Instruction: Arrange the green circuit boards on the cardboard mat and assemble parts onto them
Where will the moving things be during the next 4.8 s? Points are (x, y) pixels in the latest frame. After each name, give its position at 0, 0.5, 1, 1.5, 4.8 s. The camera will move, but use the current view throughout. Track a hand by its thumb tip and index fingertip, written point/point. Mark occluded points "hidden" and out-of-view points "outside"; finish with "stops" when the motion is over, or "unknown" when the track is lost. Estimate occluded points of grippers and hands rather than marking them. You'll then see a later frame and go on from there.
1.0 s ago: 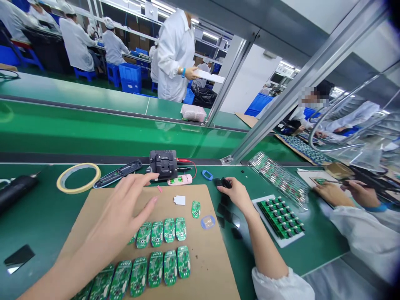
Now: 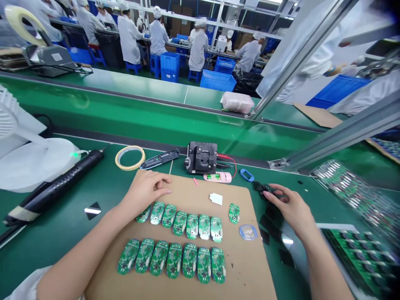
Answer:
white backlight panel: (216, 198) (216, 198) (216, 198) (216, 198) (227, 207)
left hand: (170, 190)/(170, 184) (169, 188)/(169, 183) (195, 186)/(198, 185) (187, 198)/(182, 201) unknown
right hand: (264, 190)/(267, 187) (242, 197)/(243, 193) (238, 187)/(240, 185) (224, 178)/(223, 171) (236, 203)/(219, 205)

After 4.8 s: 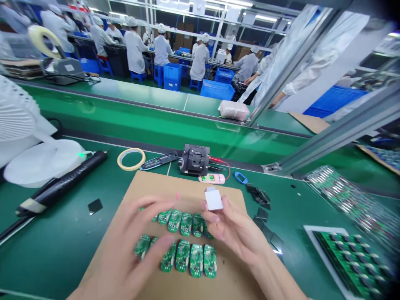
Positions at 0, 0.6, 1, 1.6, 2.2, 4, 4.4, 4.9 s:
white backlight panel: (214, 199) (228, 241) (247, 246) (249, 251) (230, 232) (205, 199) stops
black square screen piece: hidden hidden hidden hidden hidden (282, 244) (288, 238) (207, 243)
right hand: (222, 196)/(208, 199) (243, 244)/(222, 259) (257, 252)/(240, 264) (251, 225)/(239, 249) (241, 222)/(233, 234) (275, 236)/(280, 239) (285, 233)/(287, 236) (213, 234)/(211, 236)

